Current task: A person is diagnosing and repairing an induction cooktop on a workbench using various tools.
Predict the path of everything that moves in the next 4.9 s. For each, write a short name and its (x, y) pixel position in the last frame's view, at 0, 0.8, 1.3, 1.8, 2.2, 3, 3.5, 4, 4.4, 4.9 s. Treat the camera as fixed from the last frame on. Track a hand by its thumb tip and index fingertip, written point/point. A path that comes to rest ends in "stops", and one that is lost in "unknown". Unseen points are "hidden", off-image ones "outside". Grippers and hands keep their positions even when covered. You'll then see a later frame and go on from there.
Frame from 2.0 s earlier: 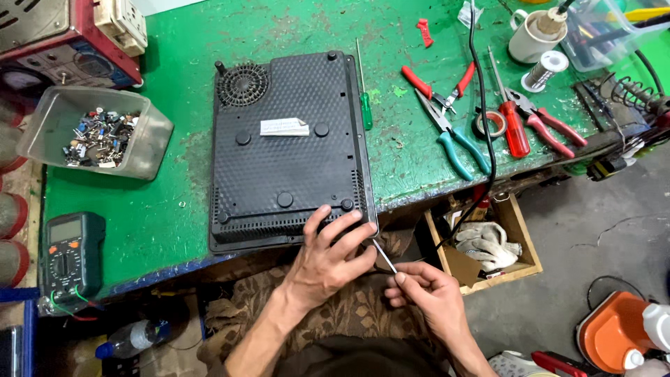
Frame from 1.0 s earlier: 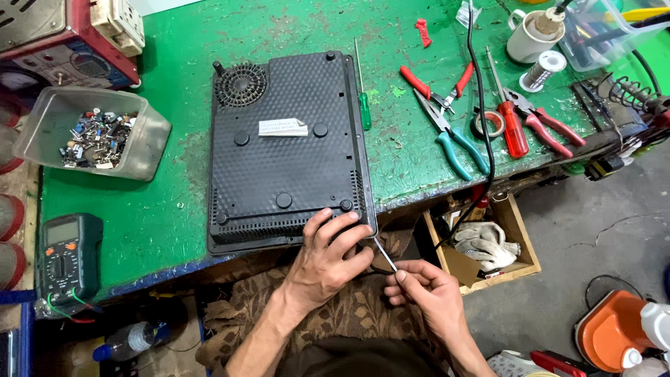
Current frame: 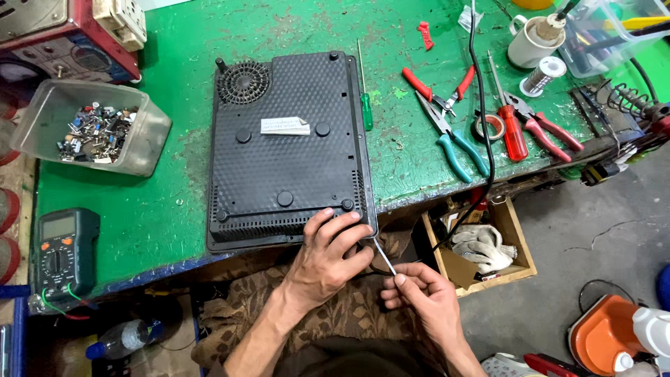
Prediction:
white zip tie: (384, 256) (384, 255) (384, 255) (378, 247) (376, 246) (374, 243) (373, 243) (380, 251) (385, 274) (387, 280)
left hand: (357, 240)/(368, 253) (354, 239)/(367, 253) (358, 241)/(367, 254) (362, 248)/(369, 251) (362, 249)/(367, 250) (359, 250)/(366, 250) (362, 249)/(368, 247) (355, 251)/(367, 243) (374, 267)/(391, 267) (382, 275)/(385, 272)
right hand: (398, 278)/(392, 271) (396, 276)/(390, 269) (397, 276)/(392, 269) (384, 260)/(382, 259) (381, 255)/(380, 259) (378, 249)/(380, 256) (377, 246)/(378, 256) (384, 256)/(386, 265) (398, 279)/(398, 280) (390, 285)/(392, 289)

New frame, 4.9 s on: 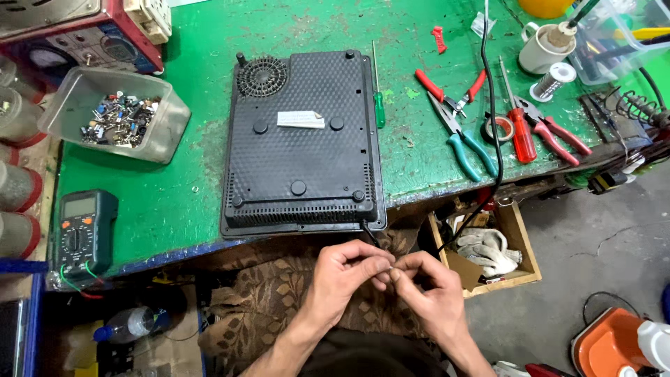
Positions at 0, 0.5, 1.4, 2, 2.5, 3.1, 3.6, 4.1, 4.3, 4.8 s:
white zip tie: (392, 267) (390, 240) (383, 235) (383, 236) (388, 243) (381, 233) (381, 233) (375, 220) (380, 225) (377, 219)
left hand: (387, 261)/(391, 259) (379, 264)/(376, 261) (379, 263)/(377, 261) (374, 262)/(373, 261) (370, 261)/(371, 260) (369, 261)/(369, 260) (365, 259)/(367, 257) (364, 218)/(376, 198) (365, 211)/(373, 210) (369, 201)/(375, 205)
right hand: (394, 273)/(396, 277) (397, 249)/(405, 265) (386, 240)/(387, 254) (387, 242)/(388, 252) (389, 247)/(394, 249) (385, 236)/(384, 244) (384, 241)/(385, 242) (383, 231)/(380, 233) (386, 235)/(385, 235) (381, 229)/(380, 230)

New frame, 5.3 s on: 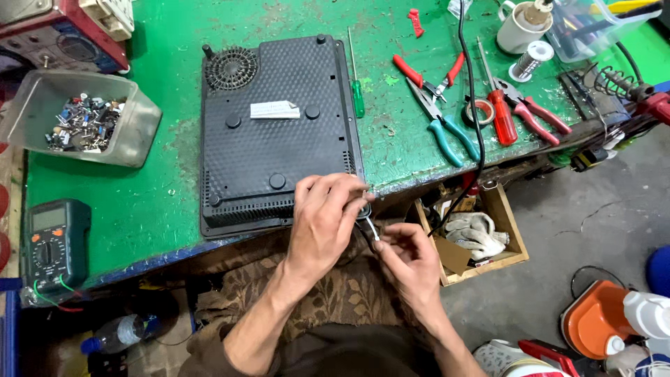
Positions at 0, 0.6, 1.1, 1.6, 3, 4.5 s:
white zip tie: (372, 226) (377, 220) (376, 219) (378, 215) (373, 211) (379, 215)
left hand: (366, 197)/(365, 190) (371, 208)/(374, 209) (369, 208)/(373, 209) (371, 207)/(374, 207) (361, 207)/(366, 206) (358, 216)/(370, 183)
right hand: (378, 245)/(388, 232) (386, 227)/(386, 219) (385, 227)/(385, 220) (384, 220)/(384, 213) (383, 214)/(379, 207) (396, 219)/(398, 218)

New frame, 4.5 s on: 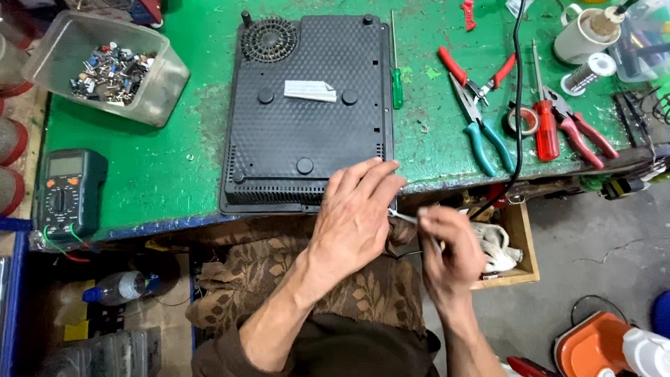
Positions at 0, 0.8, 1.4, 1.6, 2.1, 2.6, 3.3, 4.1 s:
white zip tie: (402, 216) (389, 207) (399, 218) (402, 214) (402, 195) (390, 202) (390, 202) (384, 219)
red-handled flush cutters: (477, 80) (477, 80) (477, 80) (477, 80) (465, 69) (526, 125) (410, 212) (469, 99)
left hand: (380, 213)/(400, 181) (376, 197)/(378, 155) (376, 195)/(377, 156) (376, 195)/(377, 155) (388, 213)/(398, 184) (391, 193)/(392, 190) (392, 193)/(393, 188) (411, 296)/(438, 279)
right hand: (419, 222)/(422, 222) (390, 210)/(390, 192) (392, 193)/(391, 196) (392, 194)/(390, 195) (487, 85)/(476, 67) (514, 144)/(504, 109) (431, 216)/(428, 200) (482, 143)/(508, 105)

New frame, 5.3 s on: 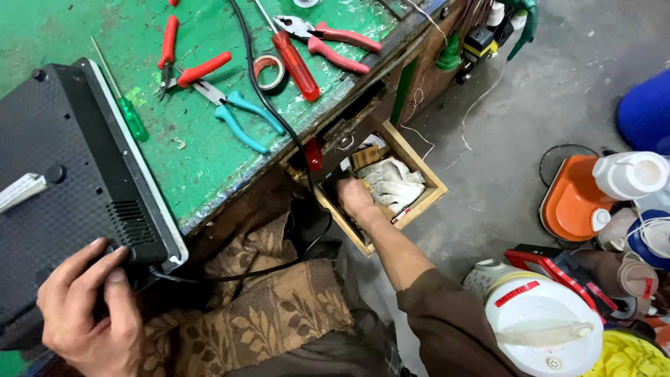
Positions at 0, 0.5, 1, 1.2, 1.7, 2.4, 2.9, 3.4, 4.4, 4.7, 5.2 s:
black induction cooktop: (68, 199) (68, 199) (68, 199) (68, 199) (68, 199) (68, 199) (68, 199) (85, 209) (60, 245) (59, 212) (39, 206)
green-handled screwdriver: (124, 102) (124, 102) (124, 102) (124, 102) (124, 102) (124, 102) (124, 102) (124, 102) (86, 122) (211, 236) (166, 235)
white zip tie: hidden hidden hidden hidden hidden hidden hidden (278, 175) (188, 158) stops
left hand: (109, 266)/(119, 253) (105, 261)/(110, 250) (103, 264)/(109, 251) (105, 261)/(109, 247) (112, 270)/(123, 253) (112, 270)/(122, 253) (123, 298)/(72, 271) (54, 370)/outside (102, 360)/(9, 362) (144, 289)/(50, 298) (130, 313)/(57, 277)
right hand: (347, 193)/(341, 200) (350, 194)/(342, 207) (341, 197)/(335, 200) (337, 191)/(328, 194) (314, 190)/(308, 193) (339, 193)/(339, 191) (368, 184)/(370, 177) (297, 195)/(297, 181) (122, 161)/(134, 128) (217, 254)/(205, 220) (164, 263)/(173, 206)

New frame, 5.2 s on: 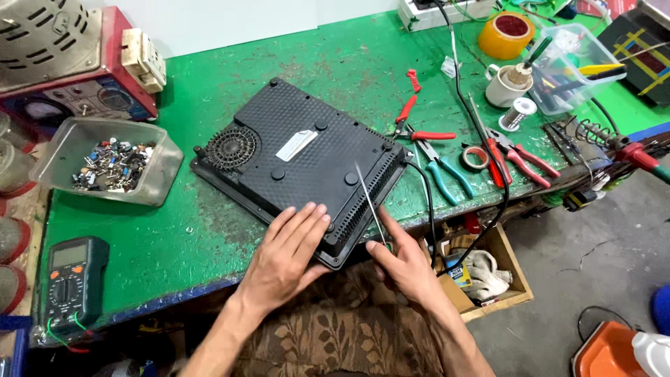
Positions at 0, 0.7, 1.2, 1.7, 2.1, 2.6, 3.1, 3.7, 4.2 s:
black induction cooktop: (304, 168) (287, 151) (298, 140) (305, 139) (305, 139) (305, 139) (292, 143) (292, 141) (290, 148)
green-handled screwdriver: (379, 225) (411, 188) (402, 254) stops
left hand: (331, 269)/(329, 218) (367, 232)/(344, 177) (372, 215)/(361, 167) (378, 219)/(361, 171) (378, 218)/(361, 171) (370, 154)/(355, 133) (370, 104)/(348, 94) stops
right hand: (372, 243)/(380, 208) (405, 193)/(395, 174) (418, 294)/(414, 264) (417, 289)/(412, 262) (418, 289)/(415, 262) (420, 289)/(413, 263) (421, 292)/(412, 265) (429, 287)/(414, 262) (433, 285)/(417, 263)

